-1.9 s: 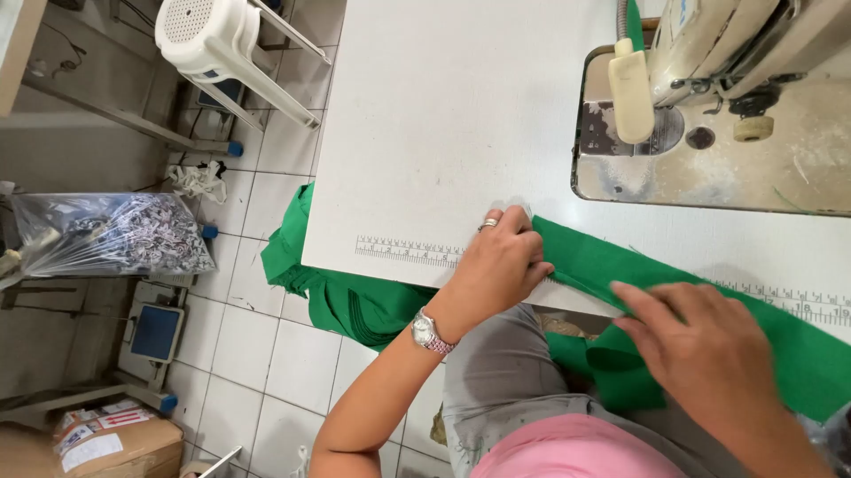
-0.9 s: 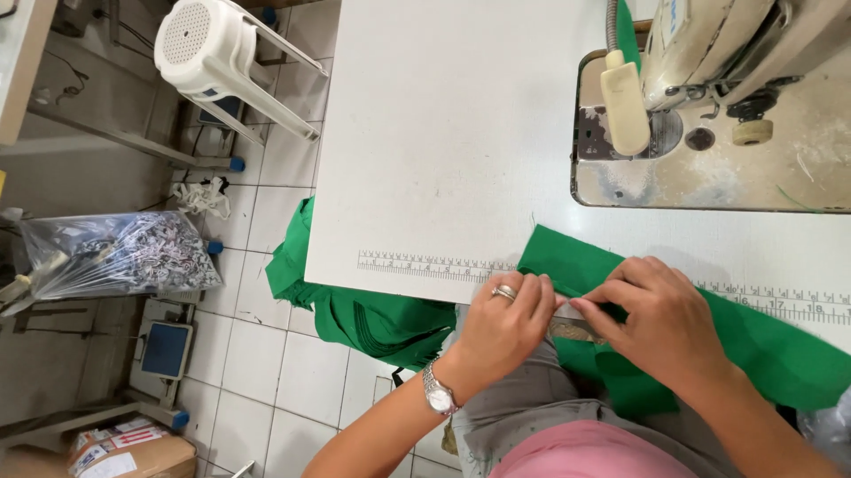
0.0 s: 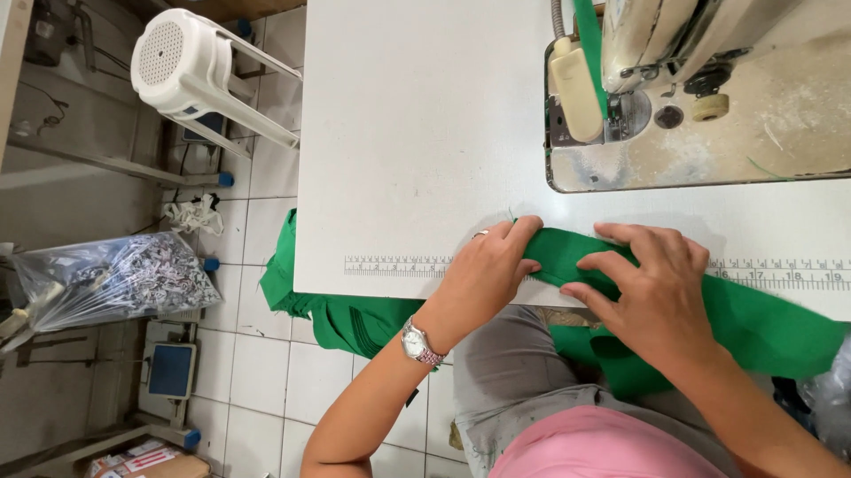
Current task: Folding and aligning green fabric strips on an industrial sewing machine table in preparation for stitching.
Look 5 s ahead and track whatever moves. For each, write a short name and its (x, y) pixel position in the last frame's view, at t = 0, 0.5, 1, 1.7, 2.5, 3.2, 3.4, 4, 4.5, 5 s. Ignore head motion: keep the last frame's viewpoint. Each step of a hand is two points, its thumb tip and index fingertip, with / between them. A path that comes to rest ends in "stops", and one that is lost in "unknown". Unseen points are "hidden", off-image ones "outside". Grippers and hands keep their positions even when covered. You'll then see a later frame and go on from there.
green fabric strip: (665, 292) (670, 297) (668, 293) (644, 291) (577, 270) (579, 274) (595, 299) (607, 320) (611, 327) (596, 274)
left hand: (532, 265)/(534, 232) (533, 252)/(525, 240) (527, 264)/(549, 238) (537, 308)/(523, 288) (543, 255)/(525, 267) (547, 253)/(527, 249) (570, 262)/(555, 251) (571, 236)/(569, 248) (595, 233)/(600, 234) (600, 162)/(606, 171)
right hand: (566, 289)/(587, 271) (561, 287)/(574, 260) (581, 276)/(570, 290) (594, 292)/(606, 309) (605, 260)/(607, 280) (601, 278)/(601, 280) (615, 304)/(617, 302) (609, 308)/(609, 295) (613, 301)/(613, 282) (623, 248)/(609, 205)

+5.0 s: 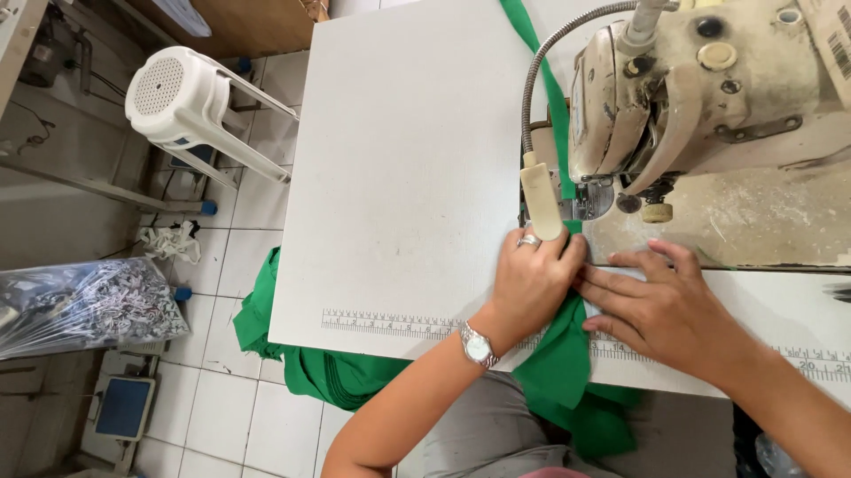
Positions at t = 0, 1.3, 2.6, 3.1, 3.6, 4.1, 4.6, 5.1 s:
green fabric strip: (562, 345) (573, 300) (542, 320) (558, 317) (565, 309) (572, 296) (577, 293) (578, 290)
left hand: (566, 242)/(571, 250) (569, 219)/(569, 200) (548, 369)/(539, 345) (530, 356)/(521, 354) (548, 355)/(541, 364) (560, 357)/(562, 355) (589, 347)/(583, 362) (573, 351)/(583, 351)
right hand: (588, 321)/(574, 280) (586, 277)/(577, 234) (577, 360)/(561, 343) (580, 372)/(570, 362) (582, 363)/(575, 365) (578, 376)/(570, 373) (591, 372)/(591, 383) (590, 375)/(586, 379)

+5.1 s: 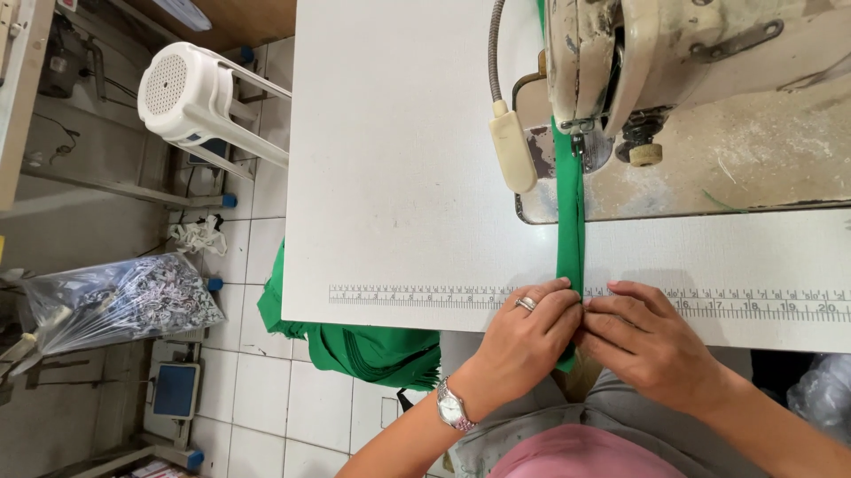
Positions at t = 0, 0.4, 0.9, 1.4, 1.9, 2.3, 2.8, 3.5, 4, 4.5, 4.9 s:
left hand: (567, 307)/(578, 306) (557, 329)/(581, 308) (566, 247)/(577, 241) (555, 214)/(559, 231) (572, 205)/(570, 216) (568, 198)/(578, 210) (562, 209)/(563, 222) (566, 204)/(569, 213) (581, 222)/(578, 200) (579, 199)/(582, 179) (571, 189)/(587, 175)
right hand: (586, 329)/(583, 334) (591, 340)/(575, 336) (588, 332)/(567, 321) (588, 333)/(572, 324) (593, 327)/(575, 325) (588, 329)/(573, 328) (579, 336)/(576, 328) (581, 338)/(577, 329) (586, 336)/(574, 328) (587, 315)/(571, 311) (589, 287)/(567, 285)

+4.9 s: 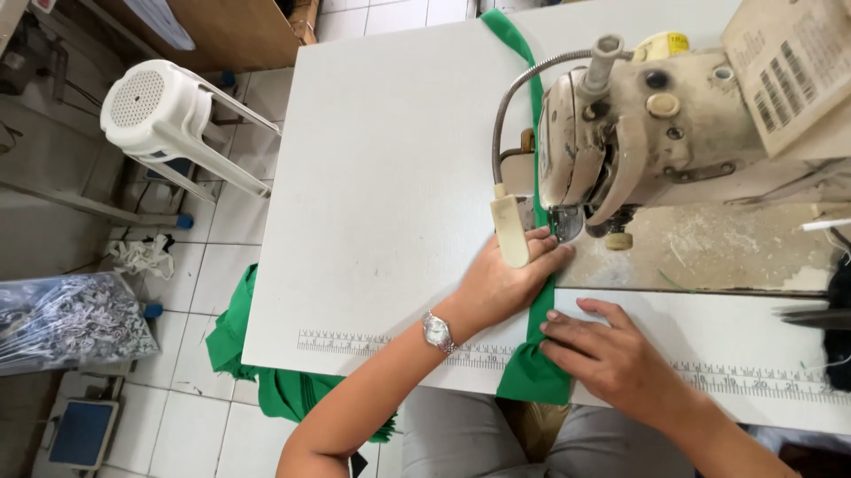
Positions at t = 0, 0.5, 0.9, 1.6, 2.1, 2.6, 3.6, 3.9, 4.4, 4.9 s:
green fabric strip: (543, 299) (547, 307) (547, 291) (549, 283) (546, 293) (537, 336) (548, 326) (543, 319) (547, 315) (551, 314)
left hand: (549, 256)/(565, 245) (545, 278)/(551, 273) (552, 252)/(545, 248) (544, 234)/(550, 190) (536, 315)/(518, 319) (542, 431)/(541, 384) (521, 420)/(527, 407) (513, 398)/(503, 387) (521, 413)/(531, 394) (548, 433)/(547, 399)
right hand: (563, 350)/(543, 347) (569, 352)/(552, 347) (562, 315)/(553, 318) (570, 274)/(557, 262) (580, 304)/(560, 271) (565, 399)/(559, 387) (557, 427)/(542, 414) (543, 421)/(535, 416) (551, 422)/(546, 420) (561, 419)/(558, 423)

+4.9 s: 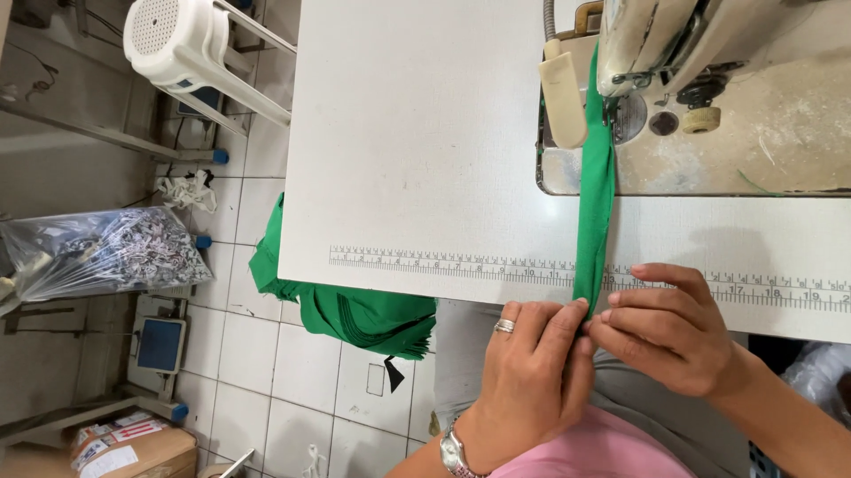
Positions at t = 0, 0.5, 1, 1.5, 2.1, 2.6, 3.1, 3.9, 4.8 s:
green fabric strip: (594, 212) (595, 203) (603, 180) (599, 236) (592, 239) (591, 234) (591, 222) stops
left hand: (582, 334)/(583, 301) (578, 337)/(583, 308) (614, 224)/(602, 233) (584, 207)/(584, 224) (584, 206)/(578, 221) (587, 200)/(588, 209) (582, 169)/(585, 185) (598, 189)/(595, 201) (610, 175)/(609, 190)

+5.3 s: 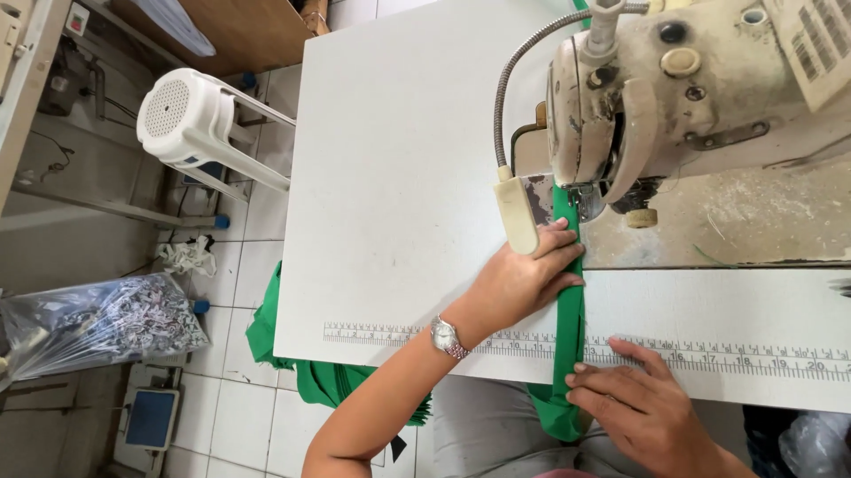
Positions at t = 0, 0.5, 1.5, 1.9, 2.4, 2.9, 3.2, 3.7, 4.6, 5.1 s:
green fabric strip: (569, 292) (565, 297) (566, 257) (567, 241) (569, 264) (570, 290) (571, 290) (574, 292) (569, 286) (565, 235)
left hand: (580, 280)/(580, 249) (574, 244)/(574, 243) (573, 300)/(578, 302) (570, 277)/(560, 292) (573, 282)/(568, 286) (559, 267)/(567, 283) (567, 271)/(572, 283) (573, 273)/(575, 281) (565, 261)/(561, 275) (570, 283)/(583, 273)
right hand: (589, 399)/(573, 398) (579, 387)/(563, 382) (586, 358)/(574, 352) (587, 360)/(571, 360) (592, 355)/(575, 360) (588, 357)/(573, 358) (585, 359)/(572, 357) (585, 364)/(577, 358) (585, 360)/(574, 358) (582, 360)/(565, 355)

